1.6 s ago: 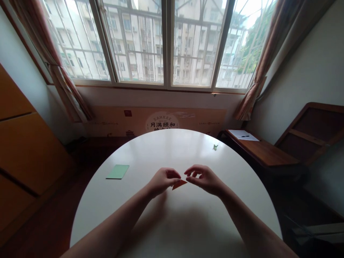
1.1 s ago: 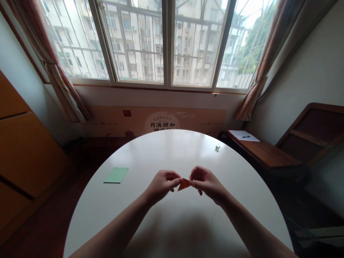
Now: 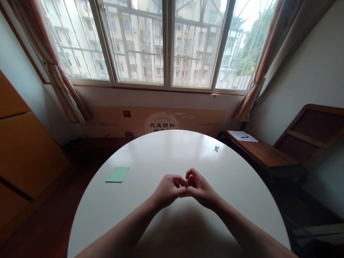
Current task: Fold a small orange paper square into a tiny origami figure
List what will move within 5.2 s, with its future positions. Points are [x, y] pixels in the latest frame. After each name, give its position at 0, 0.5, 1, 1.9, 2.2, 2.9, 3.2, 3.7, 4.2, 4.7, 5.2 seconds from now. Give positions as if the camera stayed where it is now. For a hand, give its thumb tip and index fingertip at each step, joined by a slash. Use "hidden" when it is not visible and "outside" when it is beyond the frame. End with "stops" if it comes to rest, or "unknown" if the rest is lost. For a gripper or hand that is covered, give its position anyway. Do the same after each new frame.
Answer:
folded orange paper: [185, 187] [184, 190] [183, 186] [188, 187] [186, 188] [192, 178] [193, 177] [191, 180] [188, 173] [186, 178] [186, 177]
left hand: [186, 191]/[189, 191] [183, 187]/[183, 187] [184, 183]/[182, 185] [187, 184]/[185, 187] [184, 186]/[183, 188] [181, 184]/[179, 187] [185, 179]/[184, 179] [186, 182]/[184, 188] [183, 177]/[182, 183] [184, 183]/[184, 178] [183, 183]/[184, 181]
right hand: [186, 191]/[188, 182] [192, 192]/[188, 181] [188, 186]/[187, 186] [186, 183]/[185, 186] [185, 185]/[184, 188] [194, 174]/[194, 177] [194, 173]/[195, 176] [192, 177]/[192, 180] [190, 174]/[188, 178] [189, 178]/[190, 184] [187, 179]/[187, 184]

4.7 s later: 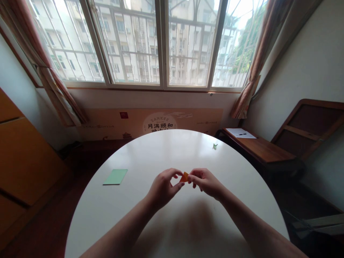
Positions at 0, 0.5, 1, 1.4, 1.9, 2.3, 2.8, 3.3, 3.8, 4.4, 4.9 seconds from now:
folded orange paper: [184, 177] [184, 176] [185, 170] [187, 173] [187, 175] [186, 174] [183, 177] [182, 176] [183, 173] [184, 175] [184, 177]
left hand: [182, 183]/[183, 177] [181, 182]/[183, 180] [184, 175]/[181, 178] [187, 179]/[183, 182] [186, 180]/[182, 183] [187, 180]/[183, 182] [184, 178]/[183, 176] [181, 176]/[177, 177] [180, 175]/[184, 175] [179, 176]/[185, 179] [182, 179]/[186, 180]
right hand: [187, 177]/[188, 183] [185, 178]/[185, 183] [187, 172]/[184, 169] [186, 175]/[184, 180] [187, 175]/[185, 179] [187, 174]/[185, 177] [186, 176]/[183, 178] [185, 176]/[181, 178] [186, 174]/[183, 175] stops

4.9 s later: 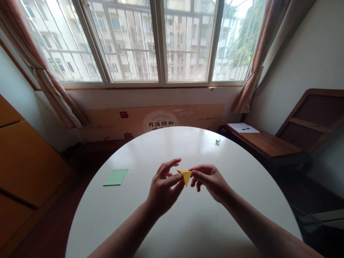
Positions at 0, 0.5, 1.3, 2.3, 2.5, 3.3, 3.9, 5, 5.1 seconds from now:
left hand: [184, 178]/[188, 179] [186, 181]/[190, 177] [187, 175]/[188, 173] [187, 176]/[187, 175] [187, 175]/[188, 175] [186, 171]/[186, 173] [189, 176]/[186, 169] [184, 176]/[187, 172] [184, 178]/[188, 176]

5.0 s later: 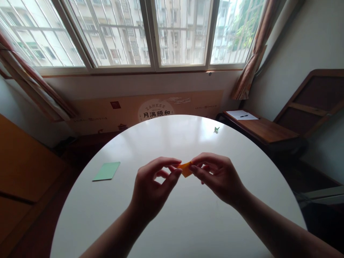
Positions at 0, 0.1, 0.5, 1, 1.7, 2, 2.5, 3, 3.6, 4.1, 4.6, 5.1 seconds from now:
folded orange paper: [186, 169] [186, 170] [187, 168] [189, 163] [182, 174] [183, 175] [183, 181] [183, 174] [183, 181] [187, 179] stops
left hand: [179, 169]/[182, 165] [179, 171]/[183, 169] [180, 171]/[184, 172] [181, 172]/[186, 172] [181, 171]/[181, 173] [181, 173]/[185, 169] [182, 176]/[185, 175] [180, 170]/[181, 171] [185, 176]/[186, 177] [186, 178]/[188, 177] [186, 178]/[188, 178] [187, 177]/[188, 180]
right hand: [189, 170]/[188, 168] [188, 171]/[188, 168] [192, 168]/[189, 165] [192, 168]/[190, 156] [187, 174]/[184, 165] [188, 173]/[185, 164] [187, 177]/[183, 164] [184, 176]/[185, 168] [184, 183]/[184, 179] [187, 175]/[186, 178] [186, 178]/[186, 180] [186, 180]/[185, 182]

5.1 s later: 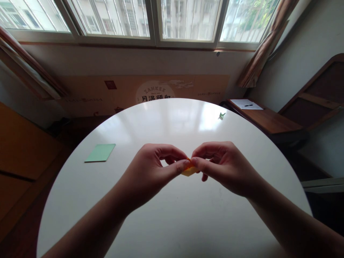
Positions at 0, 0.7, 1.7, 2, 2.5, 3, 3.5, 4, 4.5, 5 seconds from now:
folded orange paper: [190, 168] [184, 157] [192, 158] [193, 157] [193, 159] [191, 155] [192, 156] [191, 157] [189, 153] [189, 152]
left hand: [192, 162]/[193, 166] [182, 151]/[182, 153] [191, 154]/[192, 157] [186, 151]/[190, 159] [189, 157]/[192, 162] [191, 155]/[191, 156] [190, 154]/[191, 158] [189, 154]/[191, 158] [184, 149]/[187, 152] [186, 149]/[185, 155]
right hand: [190, 166]/[189, 167] [188, 168]/[185, 158] [186, 166]/[189, 161] [190, 163]/[190, 161] [189, 162]/[189, 162] [188, 159]/[188, 161] [191, 159]/[191, 160] [193, 157]/[195, 156] [191, 156]/[191, 159] [184, 161]/[182, 159]

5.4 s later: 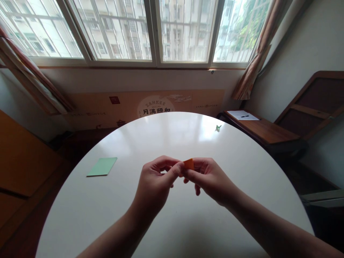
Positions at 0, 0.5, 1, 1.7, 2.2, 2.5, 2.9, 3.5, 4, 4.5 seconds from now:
folded orange paper: [187, 166] [185, 164] [181, 156] [184, 164] [181, 168] [185, 179] [184, 179] [184, 172] [182, 167] [186, 169]
left hand: [184, 165]/[185, 169] [182, 161]/[182, 164] [181, 159]/[180, 162] [188, 165]/[187, 164] [184, 166]/[184, 170] [185, 174]/[184, 178] [182, 173]/[183, 178] [183, 168]/[184, 172] [187, 170]/[187, 171] [185, 172]/[186, 176]
right hand: [180, 172]/[177, 175] [178, 176]/[176, 175] [187, 161]/[188, 165] [186, 168]/[187, 171] [185, 168]/[185, 171] [184, 177]/[186, 180] [185, 176]/[187, 180] [188, 170]/[189, 172] [185, 169]/[184, 169] [186, 173]/[186, 172]

